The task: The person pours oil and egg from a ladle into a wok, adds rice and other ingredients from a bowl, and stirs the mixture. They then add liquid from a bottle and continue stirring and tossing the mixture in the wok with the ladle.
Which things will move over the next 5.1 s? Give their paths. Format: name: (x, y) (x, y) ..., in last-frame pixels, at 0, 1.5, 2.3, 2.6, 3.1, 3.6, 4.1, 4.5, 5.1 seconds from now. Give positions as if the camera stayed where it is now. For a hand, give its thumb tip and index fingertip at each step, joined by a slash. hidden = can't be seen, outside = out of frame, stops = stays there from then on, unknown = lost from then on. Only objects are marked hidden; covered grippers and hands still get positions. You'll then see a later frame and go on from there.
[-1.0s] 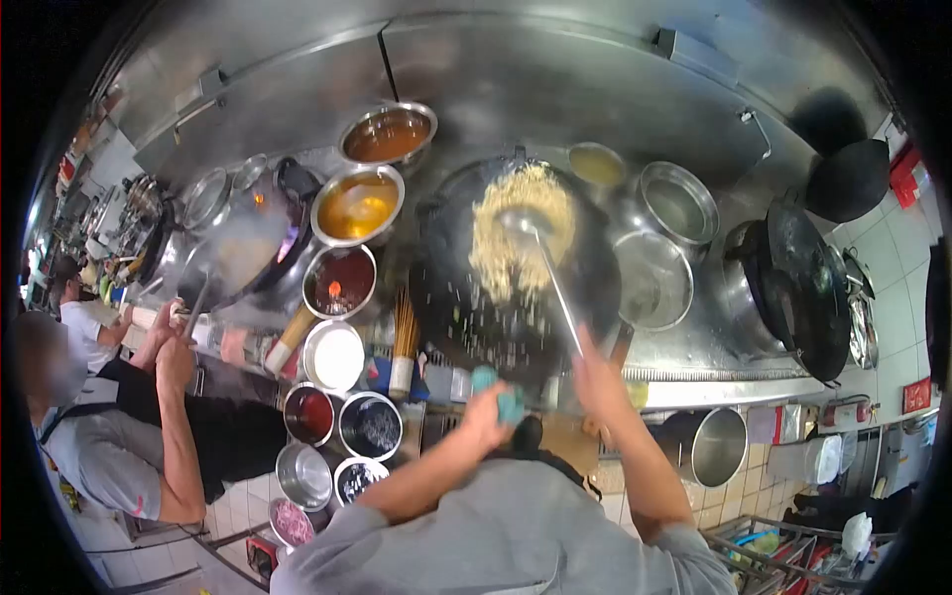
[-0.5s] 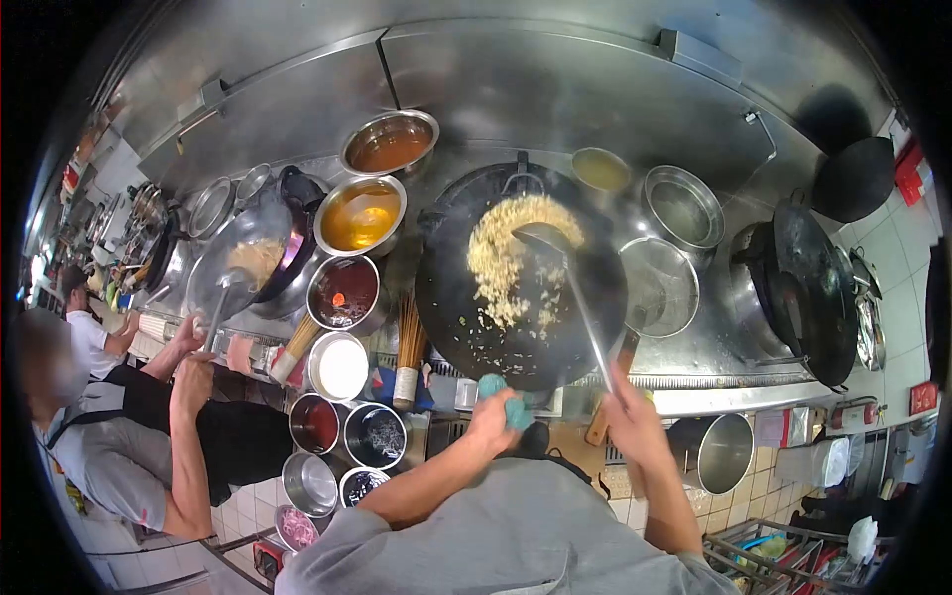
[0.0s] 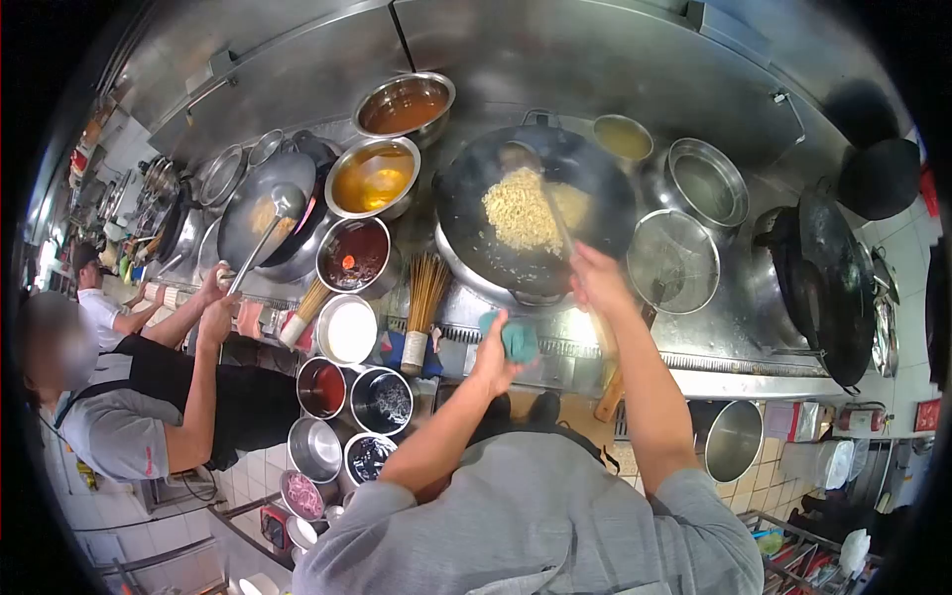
large black wok: (534, 213) (536, 264) (535, 213) (537, 212) (535, 253) (538, 251) (565, 223) (562, 247) (533, 219)
metal ladle with wooden handle: (562, 231) (588, 295) (638, 307) (577, 331) (596, 297) (604, 291) (617, 304) (618, 356) (625, 324)
left hand: (502, 310)/(525, 325) (524, 370)/(527, 367) (525, 286)/(531, 291) (520, 305)/(524, 305) (521, 367)/(523, 363) (526, 359)/(522, 353) (524, 345)/(508, 327) (540, 330)/(546, 332) (510, 343)/(496, 326)
right hand: (576, 257)/(575, 245) (612, 370)/(618, 336) (693, 366)/(684, 335) (614, 402)/(614, 362) (620, 374)/(629, 336) (625, 374)/(632, 340) (629, 350)/(617, 332) (640, 365)/(634, 375) (657, 347)/(651, 354)

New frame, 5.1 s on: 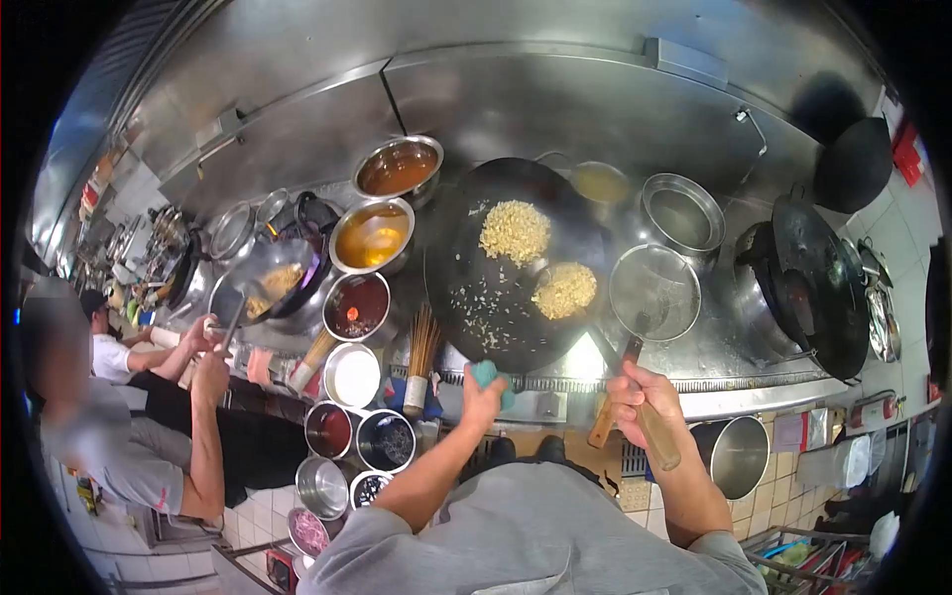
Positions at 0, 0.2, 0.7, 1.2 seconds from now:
large black wok: (515, 265) (531, 265) (524, 287) (533, 287)
metal ladle with wooden handle: (602, 350) (597, 340) (563, 359) (552, 365)
left hand: (501, 379)/(487, 365) (504, 383)/(487, 365) (513, 380)/(508, 377) (514, 387)/(509, 385)
right hand: (629, 363)/(624, 370) (621, 351)/(616, 360) (621, 413)/(601, 419) (559, 431)/(563, 431)

